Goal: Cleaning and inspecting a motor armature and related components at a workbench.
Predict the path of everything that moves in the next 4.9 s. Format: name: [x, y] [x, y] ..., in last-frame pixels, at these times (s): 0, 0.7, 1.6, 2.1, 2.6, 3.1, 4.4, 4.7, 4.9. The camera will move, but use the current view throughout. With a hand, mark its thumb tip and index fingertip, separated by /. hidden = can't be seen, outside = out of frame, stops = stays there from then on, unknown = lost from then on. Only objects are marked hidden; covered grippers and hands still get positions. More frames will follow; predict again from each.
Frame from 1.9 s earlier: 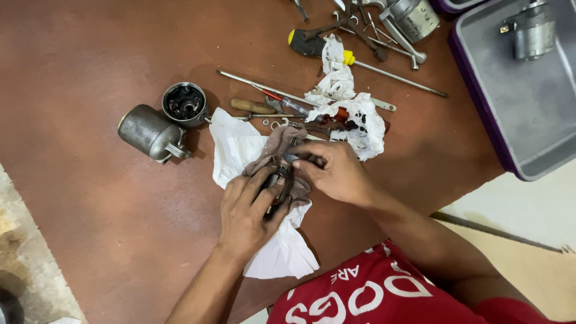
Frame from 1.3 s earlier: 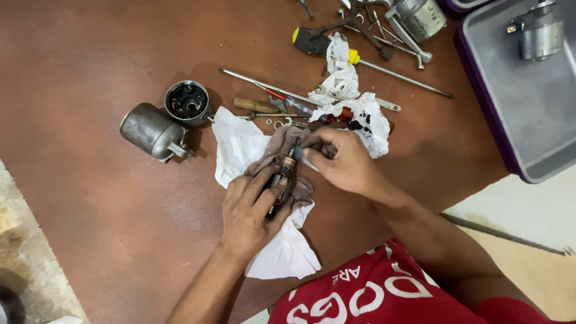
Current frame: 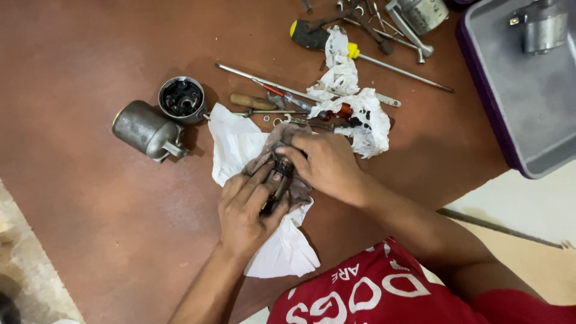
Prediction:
small piece of gray sandpaper: [280, 148] [284, 150] [295, 161] [298, 159] [304, 163] [299, 152] [304, 160] stops
right hand: [285, 144]/[299, 161] [284, 157]/[302, 164] [299, 167]/[293, 154] [309, 174]/[283, 149] [316, 183]/[287, 154] [307, 168]/[278, 142] [308, 172]/[280, 146] [309, 170]/[283, 146] [311, 173]/[284, 151]

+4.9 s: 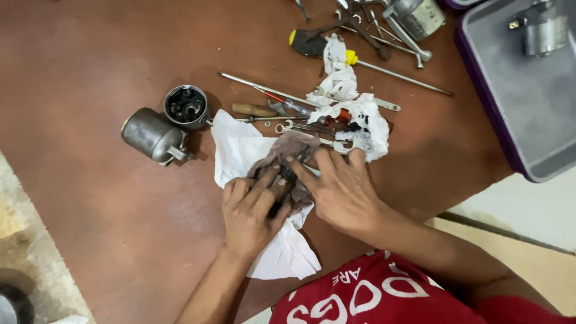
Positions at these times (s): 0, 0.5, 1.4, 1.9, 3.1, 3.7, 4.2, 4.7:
motor armature: [282, 189] [282, 186] [272, 181] [272, 181] [257, 169] [219, 165] [219, 170] [228, 183]
small piece of gray sandpaper: [311, 169] [309, 166] [307, 161] hidden [319, 142] hidden hidden hidden
crumpled grease-stained tissue: [364, 125] [364, 125] [364, 125] [364, 125] [364, 125] [353, 129] [339, 172] [284, 202]
left hand: [291, 196]/[285, 183] [288, 193]/[282, 181] [276, 196]/[269, 168] [279, 192]/[271, 166] [256, 174]/[252, 167] [193, 170]/[210, 170] [189, 171]/[217, 171] [216, 172]/[232, 183]
right hand: [317, 182]/[291, 161] [311, 170]/[286, 149] [309, 174]/[291, 156] [302, 170]/[283, 148] [299, 135]/[297, 138] [348, 106]/[350, 96] [345, 146]/[334, 146] [261, 190]/[251, 169]

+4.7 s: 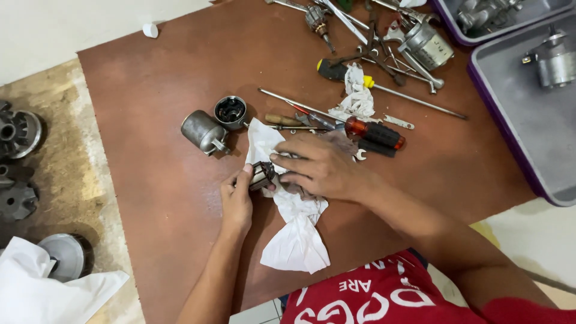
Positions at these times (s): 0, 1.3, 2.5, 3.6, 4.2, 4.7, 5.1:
motor armature: [262, 175] [273, 181] [274, 183] [263, 178] stops
brown rag: [335, 144] [335, 144] [335, 144] [306, 164] [306, 169] [310, 171] [301, 167]
crumpled grease-stained tissue: [288, 176] [293, 169] [308, 125] [308, 125] [308, 125] [308, 125] [314, 131]
left hand: [253, 164]/[265, 177] [250, 170]/[274, 175] [247, 172]/[272, 175] [241, 163]/[266, 174] [240, 166]/[265, 169] stops
right hand: [280, 175]/[275, 159] [286, 160]/[285, 148] [297, 170]/[293, 156] [351, 163]/[358, 156] [346, 189]/[336, 176] [338, 206]/[335, 202] [319, 177]/[319, 167]

